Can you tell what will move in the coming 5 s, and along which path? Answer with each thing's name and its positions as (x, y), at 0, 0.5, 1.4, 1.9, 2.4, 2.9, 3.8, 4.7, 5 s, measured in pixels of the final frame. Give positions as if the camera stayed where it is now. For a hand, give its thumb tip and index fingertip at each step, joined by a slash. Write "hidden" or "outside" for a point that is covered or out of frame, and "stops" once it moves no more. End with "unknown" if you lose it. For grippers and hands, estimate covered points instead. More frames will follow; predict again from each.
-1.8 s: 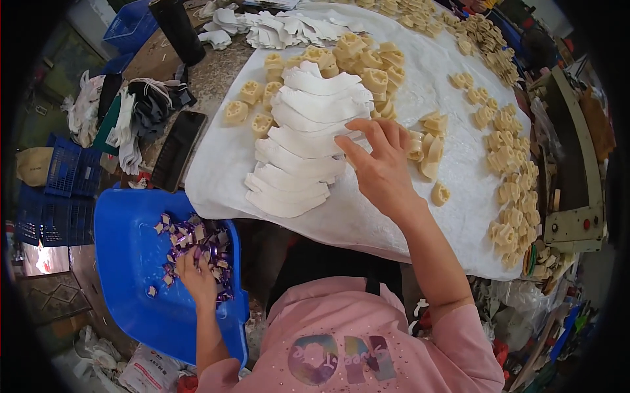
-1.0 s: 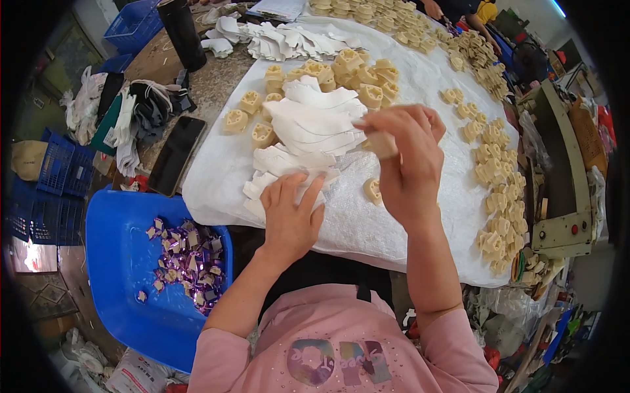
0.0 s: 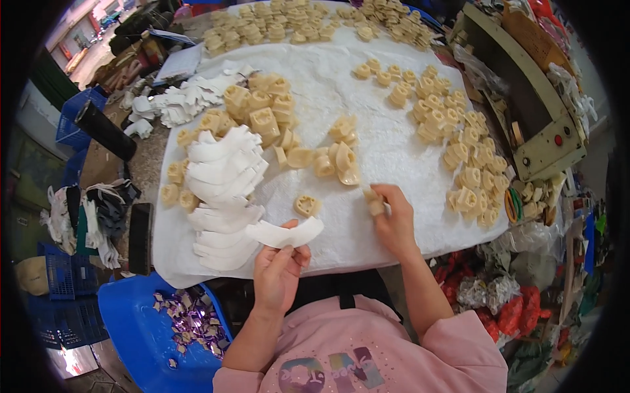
curved white strip with metallic purple face: (285, 236) (290, 240) (283, 251) (288, 251) (294, 244) (317, 244) (310, 252) (326, 254) (321, 253)
beige plastic shoe heel: (372, 196) (382, 208) (310, 264) (313, 255) (309, 242) (322, 250) (314, 260) (319, 270) (321, 261)
left hand: (286, 243)/(295, 223) (283, 245)/(299, 231) (285, 262)/(307, 236) (290, 262)/(304, 236) (291, 252)/(296, 249) (306, 253)/(308, 241) (305, 265)/(308, 261) (312, 276)/(311, 278) (316, 268)/(316, 267)
right hand: (370, 208)/(372, 193) (389, 217)/(388, 203) (323, 257)/(320, 253) (328, 251)/(324, 244) (331, 255)/(319, 250) (331, 251)/(323, 243) (322, 259)/(317, 255) (350, 252)/(333, 250) (340, 258)/(320, 251)

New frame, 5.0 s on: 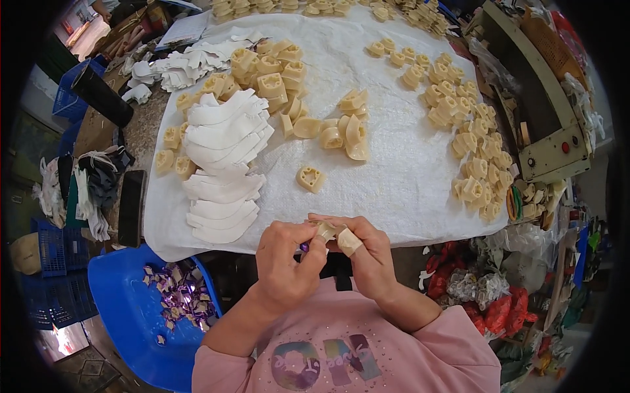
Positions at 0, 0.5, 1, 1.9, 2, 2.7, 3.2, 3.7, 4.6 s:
curved white strip with metallic purple face: (323, 226) (314, 241) (312, 221) (341, 234) (341, 234) (309, 224) (317, 246) (306, 239) (311, 247)
beige plastic shoe heel: (325, 233) (328, 245) (321, 227) (332, 232) (332, 231) (317, 233) (323, 252) (312, 245) (314, 233)
left hand: (318, 241)/(319, 240) (321, 251)/(311, 253) (310, 228)/(305, 222) (328, 237)/(327, 232) (327, 240)/(329, 235) (312, 232)/(315, 198) (319, 256)/(322, 213) (310, 240)/(308, 209) (319, 245)/(309, 214)
right hand: (344, 232)/(323, 223) (333, 242)/(319, 219) (332, 211)/(320, 189) (347, 232)/(342, 218) (343, 234)/(334, 214) (323, 239)/(319, 215) (323, 244)/(309, 241) (320, 249)/(306, 227) (329, 214)/(323, 215)

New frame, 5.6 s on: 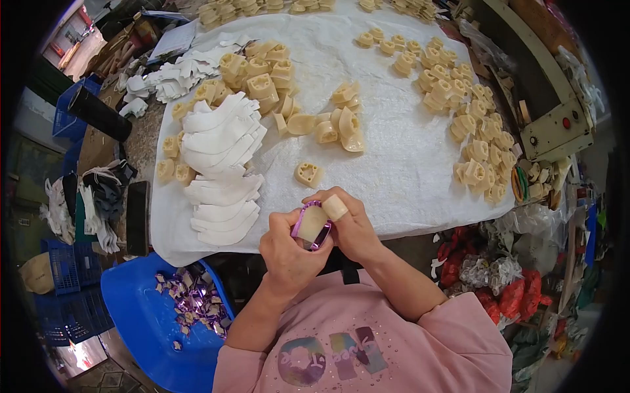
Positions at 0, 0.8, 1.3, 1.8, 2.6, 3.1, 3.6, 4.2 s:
curved white strip with metallic purple face: (321, 234) (296, 220) (242, 239) (185, 300) hidden hidden hidden hidden
beige plastic shoe heel: (312, 225) (296, 223) (243, 244) (186, 302) hidden hidden hidden hidden
curved white strip with metallic purple face: hidden hidden (225, 189) (225, 189) (234, 220) (289, 230) (280, 209) (271, 208)
beige plastic shoe heel: (308, 173) (308, 173) (308, 173) (308, 173) (308, 173) (308, 173) (313, 169) (336, 198)
left hand: (329, 226)/(298, 213) (301, 233)/(302, 225) (239, 254)/(233, 240) (186, 295)/(174, 285) (263, 225)/(259, 206) (269, 223)/(282, 202) (267, 214)/(281, 196) (264, 210)/(278, 194)
right hand: (320, 206)/(306, 206) (308, 229)/(302, 208) (271, 219)/(268, 207) (274, 182)/(265, 174) (212, 190)/(209, 163) (322, 225)/(317, 215) (332, 186)/(324, 168) (331, 212)/(327, 200)

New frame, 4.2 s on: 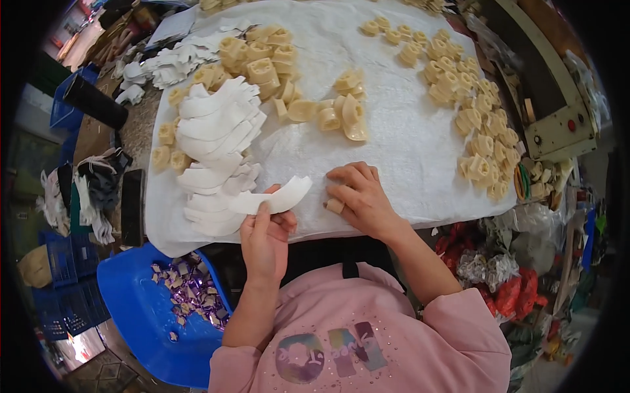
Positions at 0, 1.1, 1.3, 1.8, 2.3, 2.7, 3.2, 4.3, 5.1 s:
curved white strip with metallic purple face: (273, 201) (287, 207) (295, 211) (294, 219) (296, 214) (308, 214) (314, 224) (331, 222) (318, 231)
beige plastic shoe heel: (340, 193) (329, 217) (325, 226) (322, 226) (313, 212) (315, 213) (321, 227) (318, 242) (322, 237)
left hand: (266, 203)/(280, 187) (287, 212)/(303, 196) (294, 218)/(315, 200) (297, 224)/(317, 205) (285, 219)/(293, 207) (300, 224)/(303, 210) (316, 230)/(310, 221) (311, 248)/(308, 248) (313, 243)/(311, 246)
right hand: (334, 206)/(330, 195) (336, 220)/(340, 201) (334, 223)/(335, 216) (334, 222)/(331, 211) (337, 222)/(325, 216) (330, 227)/(323, 223) (328, 237)/(324, 228) (347, 222)/(330, 217) (335, 231)/(324, 215)

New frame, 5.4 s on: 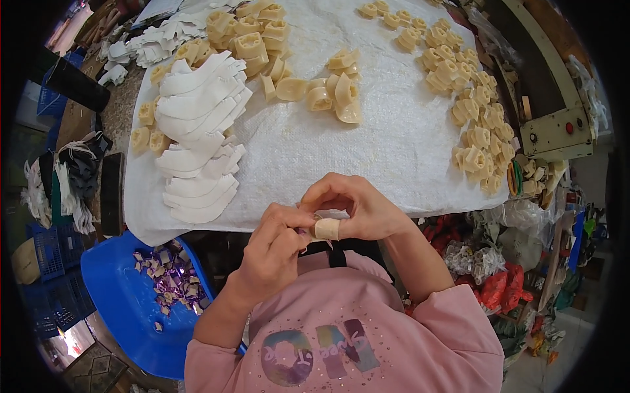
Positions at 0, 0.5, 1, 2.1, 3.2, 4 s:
curved white strip with metallic purple face: (313, 228) (301, 209) (311, 212) (306, 207) (280, 195) (300, 228)
beige plastic shoe heel: (313, 233) (311, 212) (317, 213) (309, 224) (293, 201) (299, 214)
left hand: (303, 232)/(299, 240) (302, 215)/(296, 204) (308, 209)/(304, 205) (288, 216)/(302, 173) (262, 210)/(272, 158) (306, 225)/(297, 193)
right hand: (316, 228)/(302, 195) (316, 213)/(308, 195) (315, 208)/(318, 201) (312, 197)/(298, 193) (309, 198)/(304, 173) (308, 203)/(306, 204)

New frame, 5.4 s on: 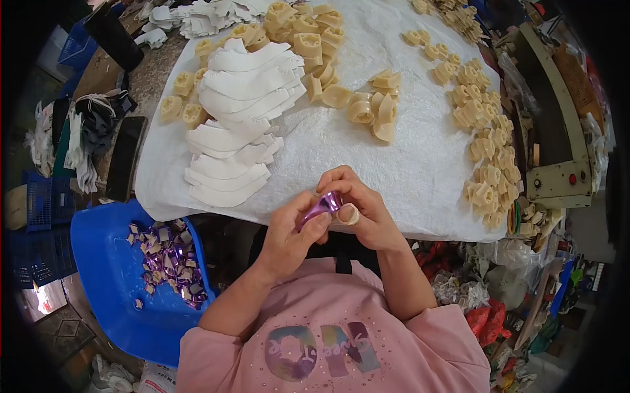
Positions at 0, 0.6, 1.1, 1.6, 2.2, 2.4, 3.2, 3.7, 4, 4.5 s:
curved white strip with metallic purple face: (321, 207) (207, 207) hidden hidden hidden hidden hidden hidden hidden hidden
beige plastic shoe heel: (321, 210) (209, 213) hidden hidden hidden hidden hidden hidden hidden hidden
curved white strip with metallic purple face: (231, 139) (231, 139) (231, 139) (229, 127) (294, 165) (305, 185) (297, 179) (306, 187) (313, 193) (315, 195)
beige plastic shoe heel: (385, 110) (385, 110) (385, 110) (385, 110) (385, 110) (385, 110) (385, 164) (356, 210) (350, 213) (340, 204)
left hand: (332, 222)/(322, 208) (207, 222)/(200, 214) (186, 229)/(176, 210) (260, 187)/(264, 169) (291, 214)/(294, 181) (290, 181)/(318, 169) (289, 177)/(308, 164) (305, 191)/(327, 176) (311, 202)/(332, 183) (312, 201)/(327, 184)
right hand: (335, 211)/(317, 192) (294, 173)/(277, 152) (287, 131)/(271, 128) (259, 110)/(238, 108) (344, 156)/(338, 143) (358, 200)/(357, 185) (392, 177)/(381, 153) (355, 208)/(372, 195) (348, 213)/(360, 202) (345, 207)/(353, 197)

